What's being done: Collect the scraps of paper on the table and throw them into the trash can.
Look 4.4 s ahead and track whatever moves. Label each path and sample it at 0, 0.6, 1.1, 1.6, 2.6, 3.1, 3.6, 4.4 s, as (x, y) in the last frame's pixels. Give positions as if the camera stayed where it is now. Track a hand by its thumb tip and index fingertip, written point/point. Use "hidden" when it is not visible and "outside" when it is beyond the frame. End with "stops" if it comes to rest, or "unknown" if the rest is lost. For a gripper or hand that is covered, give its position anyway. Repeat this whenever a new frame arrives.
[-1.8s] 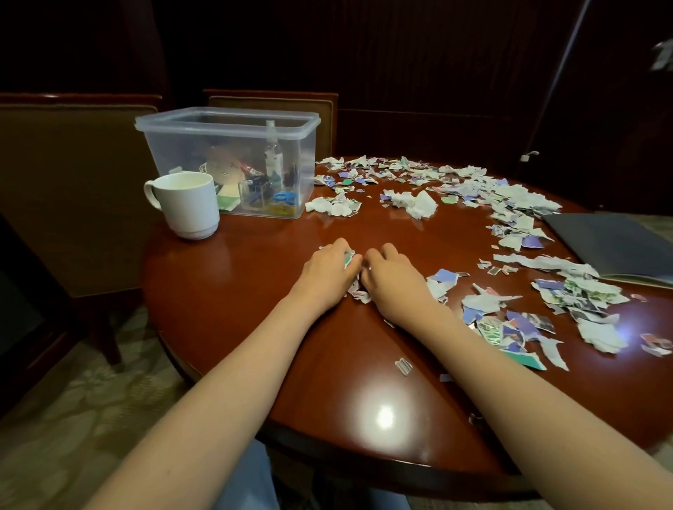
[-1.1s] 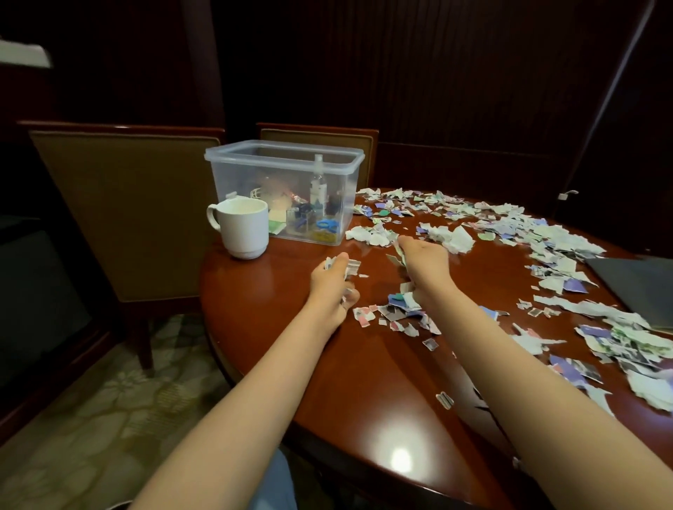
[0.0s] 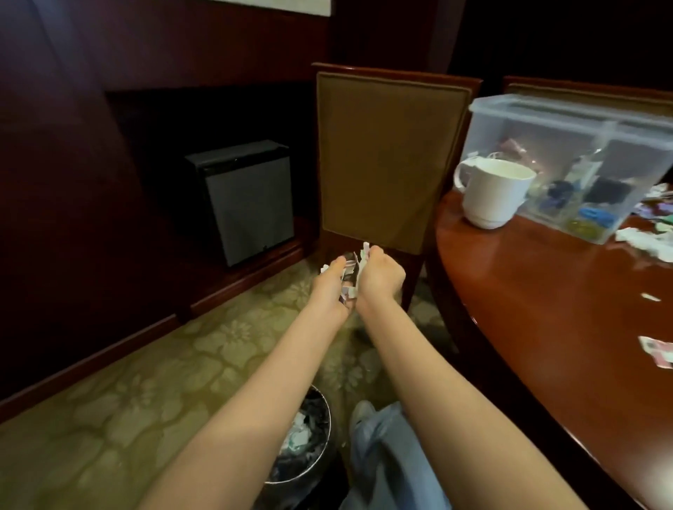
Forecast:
first handful of torn paper scraps: (352, 273) (299, 358) (290, 392) (286, 405) (287, 433) (287, 433) hidden hidden
left hand: (349, 262)/(356, 265) (290, 348)/(300, 353) (277, 380)/(290, 378) (264, 389)/(281, 387) (252, 336)/(266, 325) (330, 249)/(344, 238) (526, 254)/(539, 247) outside
right hand: (374, 254)/(361, 258) (310, 340)/(297, 346) (294, 380)/(287, 388) (288, 388)/(283, 395) (325, 326)/(315, 331) (413, 242)/(389, 244) (632, 265)/(598, 260) outside

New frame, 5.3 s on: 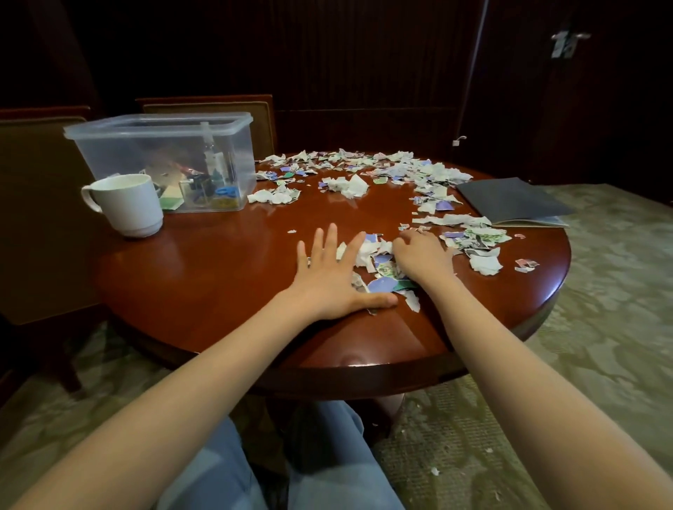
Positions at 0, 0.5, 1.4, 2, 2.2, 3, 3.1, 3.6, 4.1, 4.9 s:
bunch of white, purple and teal paper scraps: (381, 268) (355, 251) (308, 242) (341, 231) (364, 229) (351, 233) (344, 231) (299, 218) (190, 235) (7, 374)
left hand: (393, 298)/(363, 229) (349, 259)/(317, 219) (332, 261)/(294, 201) (365, 261)/(324, 203) (376, 253)/(342, 214) (316, 218)/(312, 238) (305, 215)/(301, 233) (264, 201)/(267, 211) (151, 222)/(161, 226) outside
right hand: (399, 239)/(401, 231) (379, 251)/(388, 234) (301, 238)/(309, 221) (346, 199)/(339, 207) (370, 196)/(363, 202) (380, 206)/(368, 199) (378, 203)/(366, 194) (322, 192)/(317, 189) (202, 206)/(195, 203) outside

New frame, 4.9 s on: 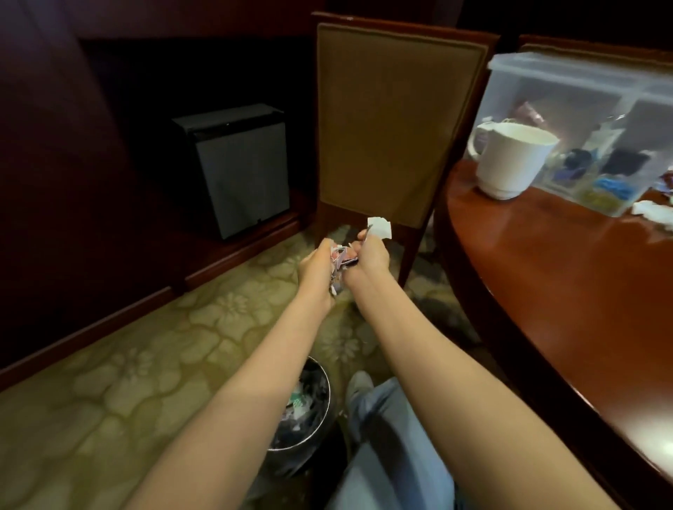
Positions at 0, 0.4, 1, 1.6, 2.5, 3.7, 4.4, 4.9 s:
bunch of white, purple and teal paper scraps: (346, 256) (306, 327) (284, 380) (286, 396) (288, 400) (288, 400) hidden hidden
left hand: (336, 251)/(338, 253) (289, 312)/(299, 317) (269, 371)/(280, 371) (268, 376)/(284, 374) (263, 370)/(274, 374) (318, 232)/(332, 225) (578, 231)/(587, 228) outside
right hand: (355, 243)/(359, 240) (305, 313)/(303, 306) (285, 366)/(285, 372) (278, 382)/(279, 389) (300, 365)/(292, 371) (398, 224)/(372, 219) outside/(653, 232) outside

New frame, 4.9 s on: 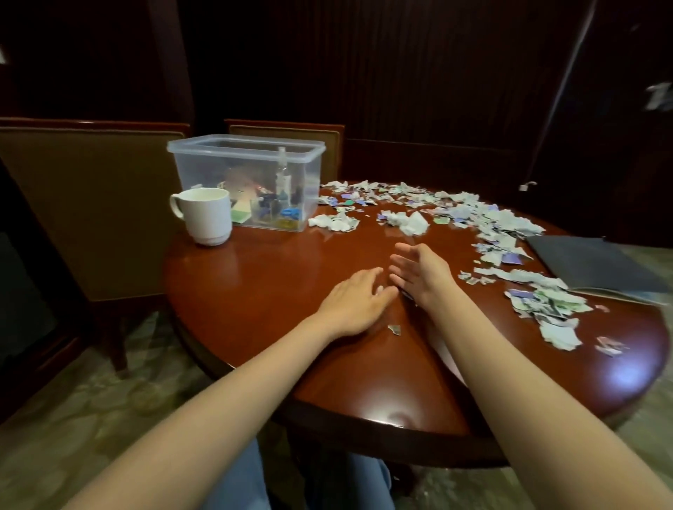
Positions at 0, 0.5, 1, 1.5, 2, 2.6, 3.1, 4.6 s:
bunch of white and green paper scraps: (550, 311) (550, 311) (544, 309) (466, 294) (435, 283) (447, 280) (435, 259) (265, 237)
left hand: (395, 281)/(381, 262) (470, 315)/(440, 268) (494, 311)/(466, 267) (465, 279)/(449, 247) (437, 248)/(414, 225) (453, 278)/(446, 270) (414, 234)/(421, 253) (257, 235)/(266, 232)
right hand: (410, 250)/(392, 247) (503, 253)/(484, 254) (540, 294)/(586, 288) (456, 284)/(474, 263) (437, 257)/(431, 267) (462, 265)/(450, 268) (466, 264)/(444, 253) (268, 224)/(257, 220)

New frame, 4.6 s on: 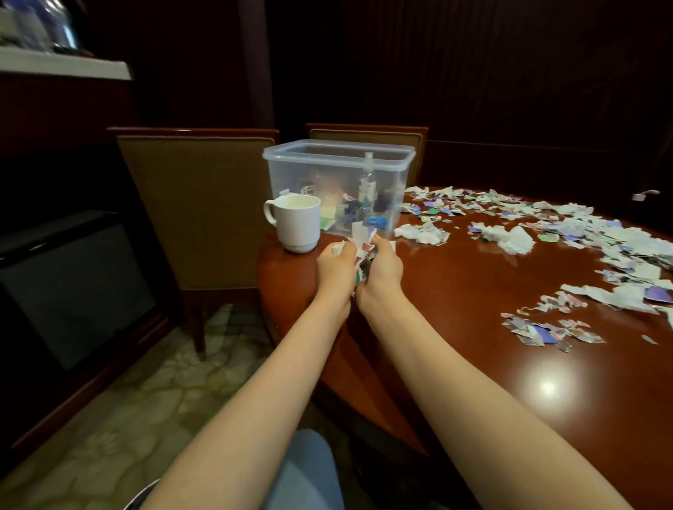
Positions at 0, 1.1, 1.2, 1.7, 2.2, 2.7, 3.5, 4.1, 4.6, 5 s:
bunch of white and green paper scraps: (363, 252) (177, 367) (172, 388) (171, 488) outside outside stops
left hand: (352, 249)/(359, 246) (135, 372)/(144, 369) (129, 394)/(139, 386) (131, 487)/(132, 489) outside outside (110, 502)/(130, 502) (109, 388)/(120, 381) (171, 294)/(187, 286) (286, 253)/(294, 249)
right hand: (365, 238)/(356, 235) (148, 360)/(135, 367) (140, 384)/(127, 391) (138, 482)/(128, 486) (143, 501)/(131, 506) (154, 489)/(149, 501) (171, 466)/(159, 474) (179, 366)/(169, 371) (241, 271)/(226, 267) (348, 246)/(333, 243)

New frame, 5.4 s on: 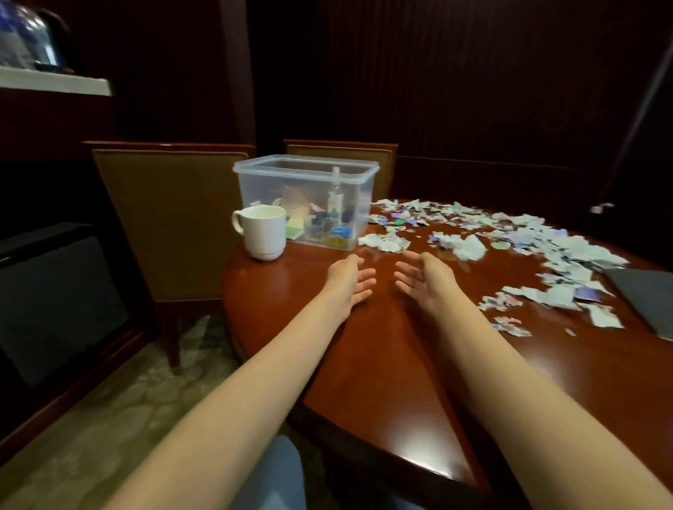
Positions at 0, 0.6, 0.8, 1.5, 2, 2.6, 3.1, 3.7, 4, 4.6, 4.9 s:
bunch of mostly white paper scraps: (384, 242) (384, 242) (384, 242) (384, 242) (377, 244) (405, 255) (452, 278) (454, 282) (433, 277) (369, 259) (325, 255)
left hand: (357, 259)/(364, 261) (546, 351)/(522, 293) (548, 331)/(517, 275) (523, 309)/(490, 247) (432, 249)/(415, 227) (430, 256)/(424, 255) (492, 304)/(474, 262) (446, 271)/(451, 276) (423, 253)/(428, 269) (355, 241)/(366, 243) (307, 238)/(318, 238)
right hand: (416, 257)/(401, 255) (570, 288)/(570, 278) (557, 288)/(577, 275) (515, 281)/(500, 264) (443, 279)/(457, 259) (464, 259)/(451, 254) (499, 254)/(487, 251) (479, 253)/(470, 250) (454, 263)/(454, 259) (381, 257)/(380, 255) (332, 252)/(328, 249)

